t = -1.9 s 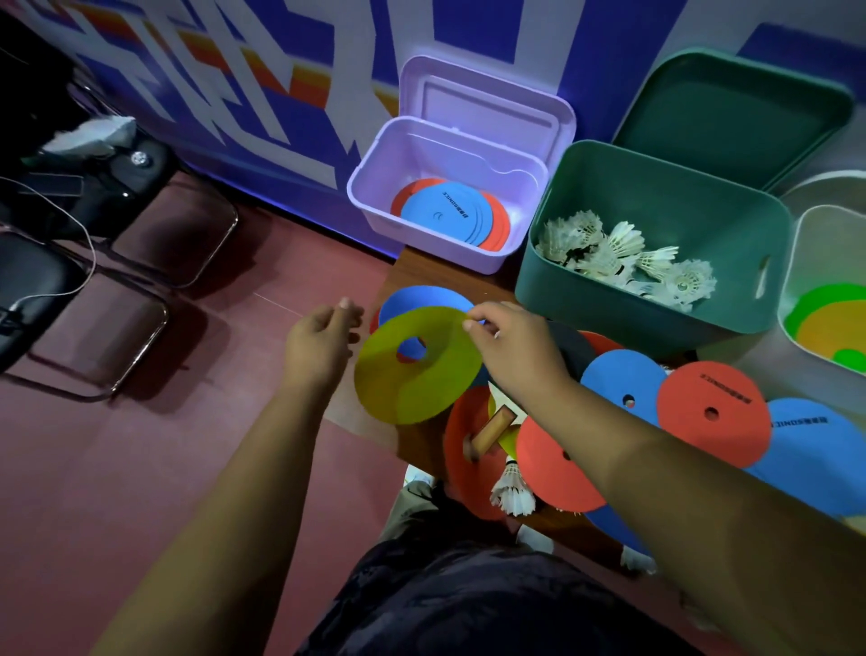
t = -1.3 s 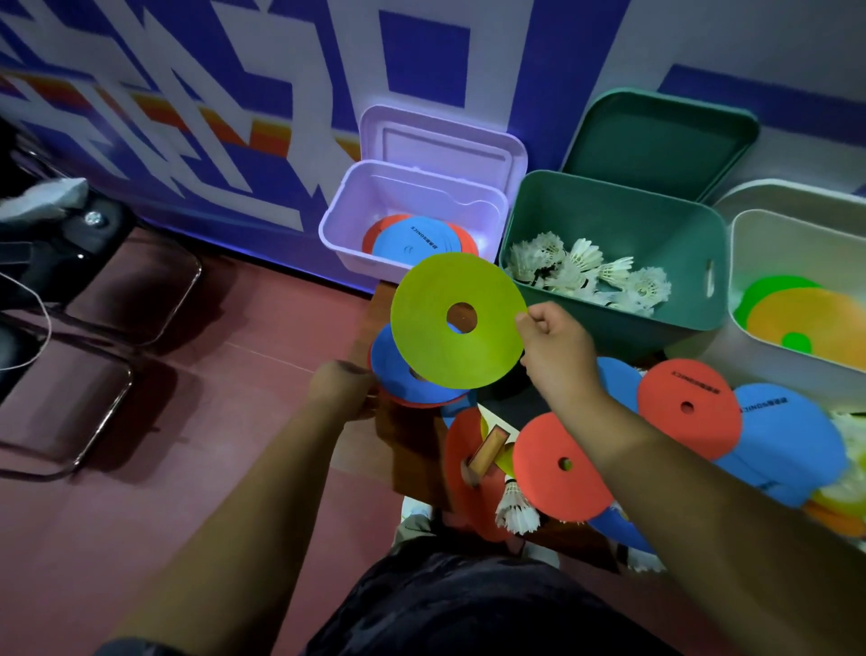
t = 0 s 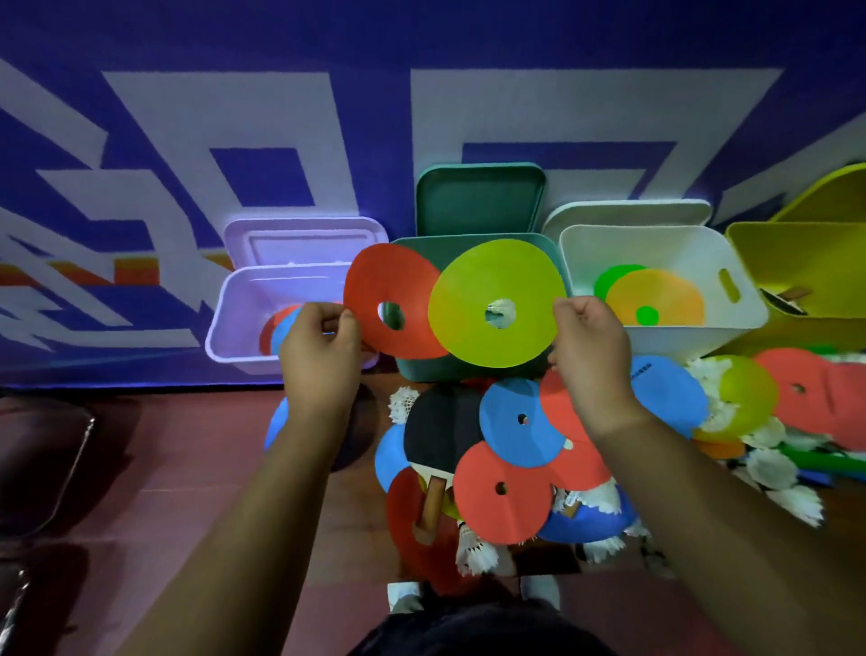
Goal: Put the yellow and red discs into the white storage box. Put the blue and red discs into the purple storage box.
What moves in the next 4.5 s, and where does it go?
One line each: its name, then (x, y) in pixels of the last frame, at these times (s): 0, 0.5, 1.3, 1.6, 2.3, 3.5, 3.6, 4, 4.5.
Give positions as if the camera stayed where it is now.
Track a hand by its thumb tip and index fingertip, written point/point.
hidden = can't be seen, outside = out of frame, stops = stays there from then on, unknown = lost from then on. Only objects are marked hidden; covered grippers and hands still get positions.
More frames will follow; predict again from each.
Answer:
yellow cone disc: (497, 304) (704, 257) hidden hidden hidden hidden hidden hidden hidden
red cone disc: (392, 302) (533, 272) (653, 299) stops
blue cone disc: (277, 425) (277, 425) (277, 425) (277, 425) (277, 425) (277, 425) (277, 425) (273, 401) (315, 405)
flat red disc: (559, 399) (559, 399) (559, 399) (559, 399) (589, 398) (289, 315) stops
flat blue disc: (668, 394) (668, 394) (668, 394) (668, 394) (652, 396) (425, 340) (404, 326) (309, 335) (309, 335)
left hand: (345, 316)/(352, 319) (501, 276)/(502, 283) (667, 307)/(662, 300) (612, 379)/(611, 377) (582, 377)/(577, 389) (275, 373)/(280, 376) (267, 395)/(274, 396) (263, 426)/(254, 431) (302, 450)/(293, 458)
right hand: (562, 299)/(555, 318) (764, 284)/(743, 301) (777, 355)/(760, 358) (723, 376)/(706, 365) (701, 362)/(699, 375) (437, 297)/(433, 307) (414, 285)/(407, 290) (366, 330)/(361, 338) (437, 391)/(427, 376)

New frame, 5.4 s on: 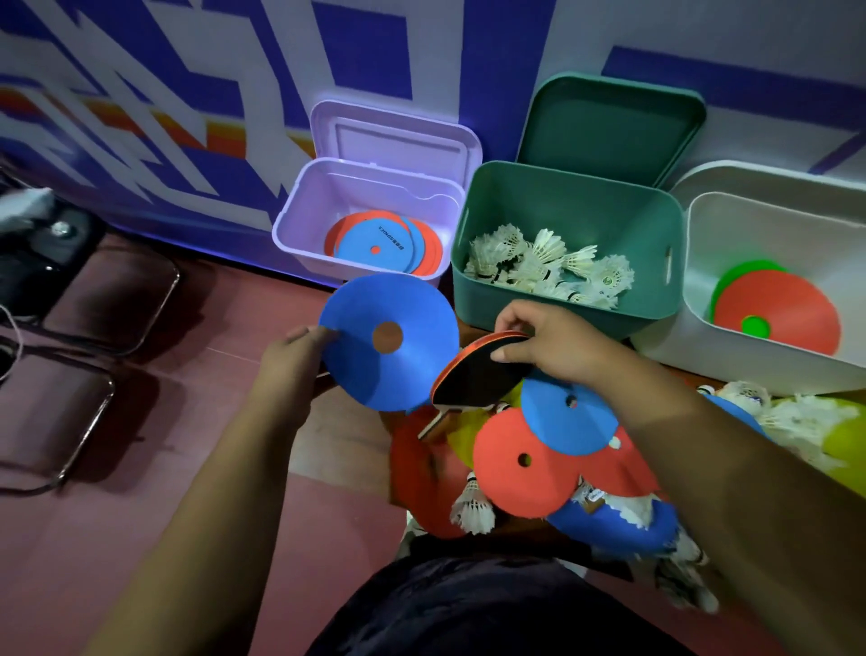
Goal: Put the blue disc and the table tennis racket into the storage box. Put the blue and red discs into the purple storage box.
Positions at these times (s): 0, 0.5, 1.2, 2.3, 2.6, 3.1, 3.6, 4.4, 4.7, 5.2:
blue cone disc: (388, 341) (508, 236) (780, 327) stops
black-faced table tennis racket: (480, 373) (615, 327) outside outside stops
flat red disc: outside outside outside outside outside outside outside (774, 344) (615, 294) (529, 304)
flat blue disc: (735, 413) (735, 413) (735, 413) (735, 413) (735, 413) (735, 413) (699, 451) (648, 345) (524, 315) (414, 281)
left hand: (335, 333)/(338, 334) (484, 260)/(486, 262) (839, 306)/(840, 309) (864, 357)/outside (831, 388)/(859, 391) (779, 411)/(799, 415) (726, 451)/(721, 393) (673, 317)/(674, 338) (538, 344)/(534, 310) (419, 319)/(400, 292)
right hand: (495, 360)/(500, 341) (711, 322)/(704, 309) outside outside outside outside outside outside (721, 312)/(714, 289) (620, 293)/(613, 279)

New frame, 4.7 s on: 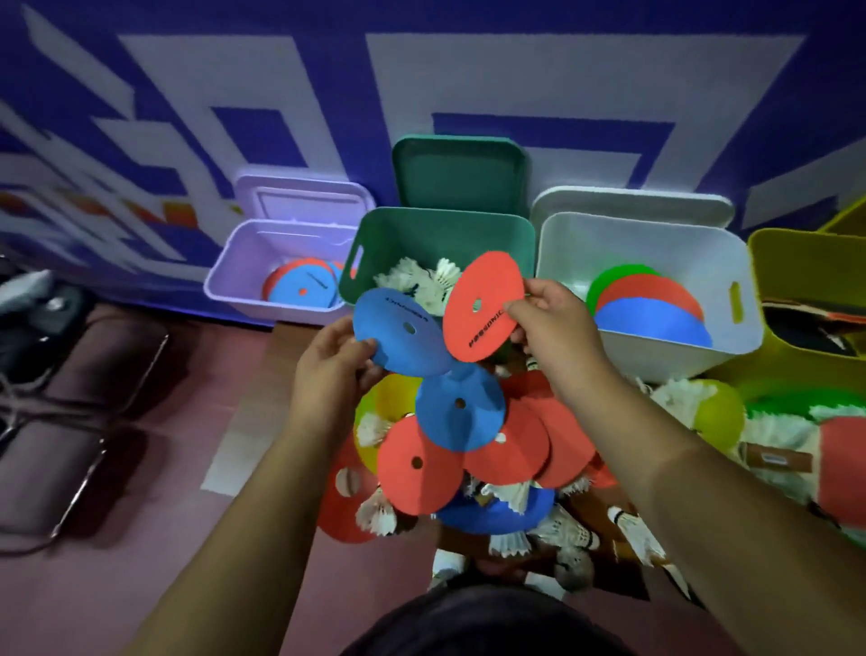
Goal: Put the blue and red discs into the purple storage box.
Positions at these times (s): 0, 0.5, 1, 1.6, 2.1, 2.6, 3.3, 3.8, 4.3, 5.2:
flat red disc: (482, 306) (419, 323) (386, 299) (297, 280) stops
flat blue disc: (405, 331) (318, 314) (325, 285) (325, 285) (325, 285) (325, 285) (325, 285) hidden hidden hidden
flat blue disc: (460, 404) (460, 404) (460, 404) (460, 404) (460, 404) (459, 403) (468, 402) (553, 363) (541, 365) (329, 257)
flat red disc: (418, 464) (418, 464) (418, 464) (418, 464) (418, 464) (422, 470) (417, 464) (463, 411) (462, 360) (253, 298)
left hand: (372, 349)/(371, 322) (282, 339)/(270, 319) (251, 310)/(247, 302) (230, 357)/(234, 358) (335, 419)/(327, 412) (404, 452)/(401, 416) (417, 422)/(411, 420) (456, 368)/(453, 379) (427, 350)/(434, 353) (191, 301)/(190, 300)
right hand: (511, 307)/(507, 289) (433, 301)/(424, 290) (361, 267)/(351, 260) (298, 293)/(295, 295) (400, 363)/(390, 363) (456, 405)/(482, 359) (491, 383)/(496, 391) (574, 350)/(577, 363) (564, 336)/(581, 360) (304, 231)/(304, 244)

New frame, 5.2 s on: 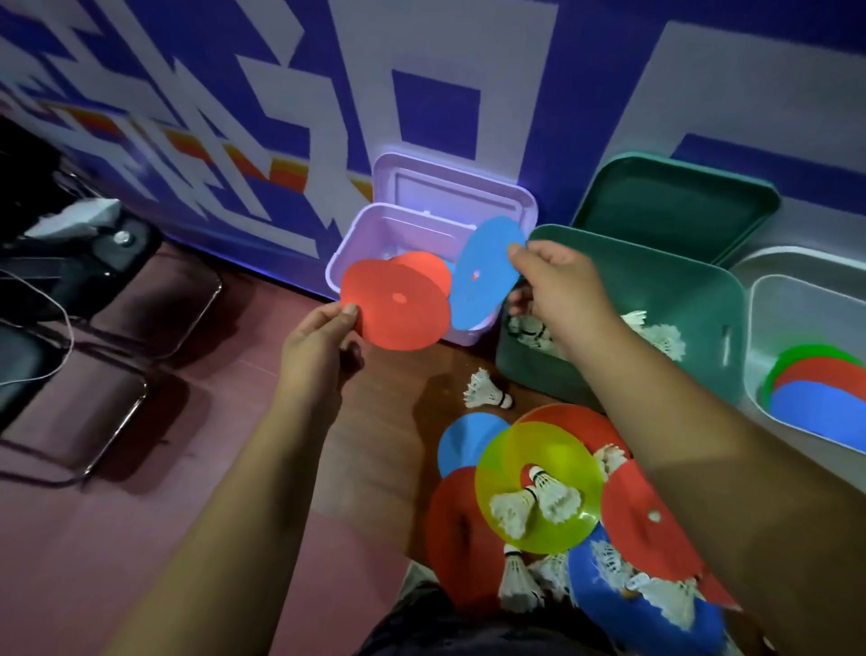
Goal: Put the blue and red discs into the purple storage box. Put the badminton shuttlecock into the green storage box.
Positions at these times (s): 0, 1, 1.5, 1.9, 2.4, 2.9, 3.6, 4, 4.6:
flat blue disc: (484, 272) (461, 308) stops
flat red disc: (395, 304) (426, 276) stops
white shuttlecock: (513, 511) (513, 511) (513, 511) (514, 510) (527, 504) (583, 449) (595, 372) (583, 319) hidden
white shuttlecock: (555, 495) (555, 495) (555, 495) (546, 496) (583, 497) (663, 459) (719, 345) hidden hidden
left hand: (357, 312)/(358, 312) (422, 342)/(428, 341) (462, 469)/(461, 451) (508, 522)/(511, 491) (520, 491)/(512, 500) (569, 450)/(567, 452) (572, 381)/(573, 386) (557, 299)/(553, 315) (494, 394)/(497, 401)
right hand: (511, 256)/(505, 271) (517, 357)/(503, 364) (577, 477)/(559, 459) (579, 502)/(569, 480) (619, 496)/(622, 509) (711, 473)/(694, 486) (779, 366)/(768, 370) (744, 413)/(720, 401) (668, 435)/(651, 430)

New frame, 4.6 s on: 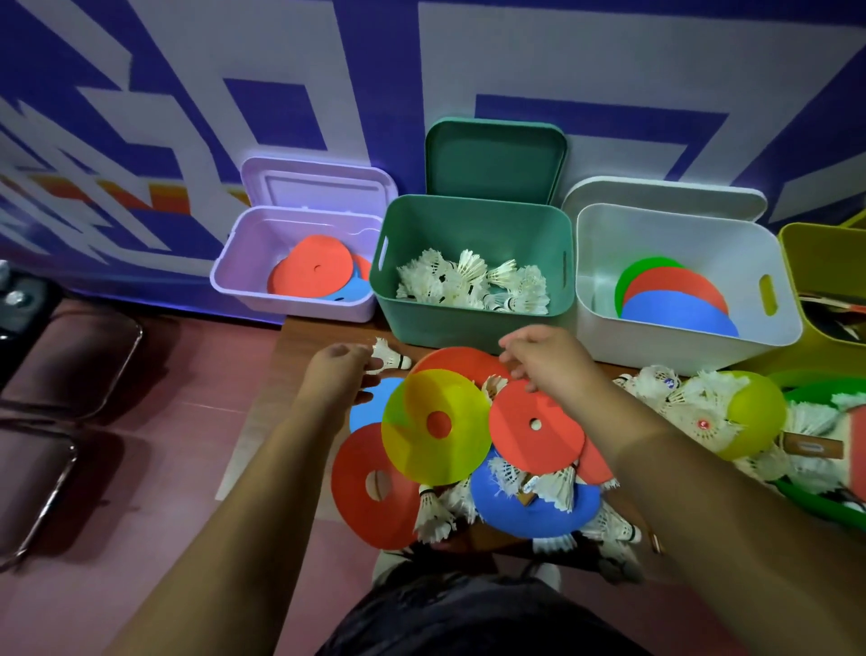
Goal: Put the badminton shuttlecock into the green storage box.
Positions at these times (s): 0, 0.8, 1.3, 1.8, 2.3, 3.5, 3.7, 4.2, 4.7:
white shuttlecock: (388, 357) (387, 356) (381, 354) (418, 291) hidden hidden hidden hidden hidden
white shuttlecock: (494, 387) (487, 379) (481, 359) (516, 333) (589, 327) hidden hidden hidden hidden
white shuttlecock: (433, 517) (433, 517) (433, 517) (433, 517) (433, 517) (433, 517) (437, 514) (434, 493) (446, 472)
left hand: (366, 346)/(374, 353) (375, 356)/(369, 356) (371, 354)/(369, 369) (407, 301)/(406, 319) (451, 329)/(453, 325) (418, 495)/(412, 481) (435, 531)/(419, 508) (424, 495)/(429, 497) (436, 478)/(444, 482)
right hand: (513, 345)/(499, 344) (482, 383)/(501, 399) (502, 356)/(499, 362) (541, 334)/(534, 340) (614, 326)/(605, 335) (509, 422)/(505, 437) (506, 452)/(505, 465) (533, 464)/(526, 471) (546, 502)/(546, 470)

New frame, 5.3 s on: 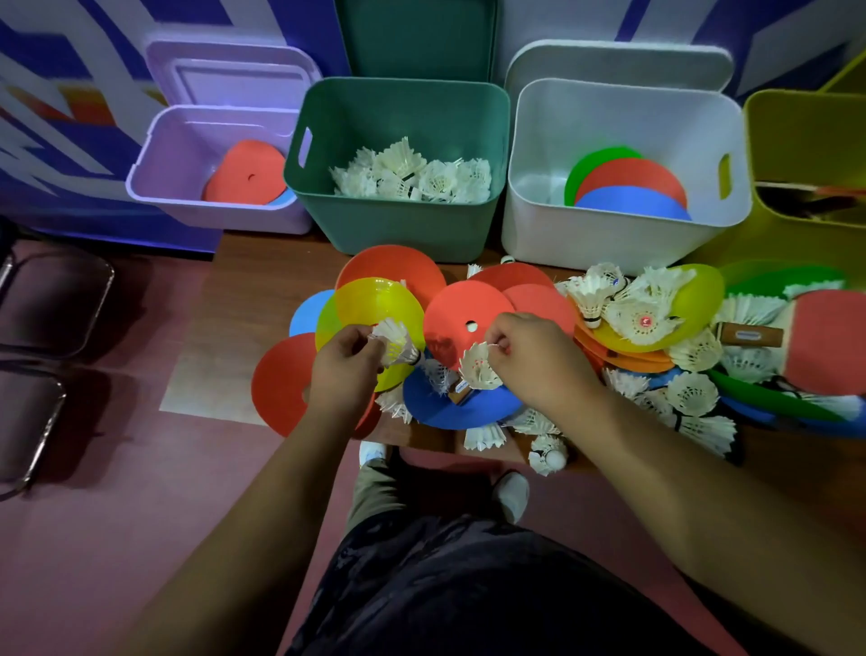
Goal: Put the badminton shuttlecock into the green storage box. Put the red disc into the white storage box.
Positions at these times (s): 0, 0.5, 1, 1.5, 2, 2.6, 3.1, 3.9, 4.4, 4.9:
white shuttlecock: (395, 342) (388, 289) (351, 197) hidden hidden hidden hidden hidden hidden hidden
white shuttlecock: (479, 367) (477, 240) hidden hidden hidden hidden hidden hidden hidden hidden
flat red disc: (470, 326) (470, 326) (470, 326) (470, 326) (470, 326) (465, 322) (545, 294) (636, 325) (624, 303) (573, 281)
left hand: (376, 339)/(380, 347) (364, 292)/(369, 288) (335, 210)/(336, 206) (390, 154)/(393, 152) (404, 273)/(407, 281) (375, 327)/(382, 325) (453, 320)/(461, 320) (548, 374)/(529, 321) (557, 369)/(518, 318) (517, 328)/(500, 319)
right hand: (497, 348)/(491, 347) (504, 228)/(496, 223) (458, 183)/(450, 187) (491, 200)/(477, 202) (506, 270)/(497, 274) (497, 327)/(517, 325) (566, 274)/(571, 292) (665, 305)/(662, 319) (655, 277)/(655, 298) (600, 254)/(602, 275)

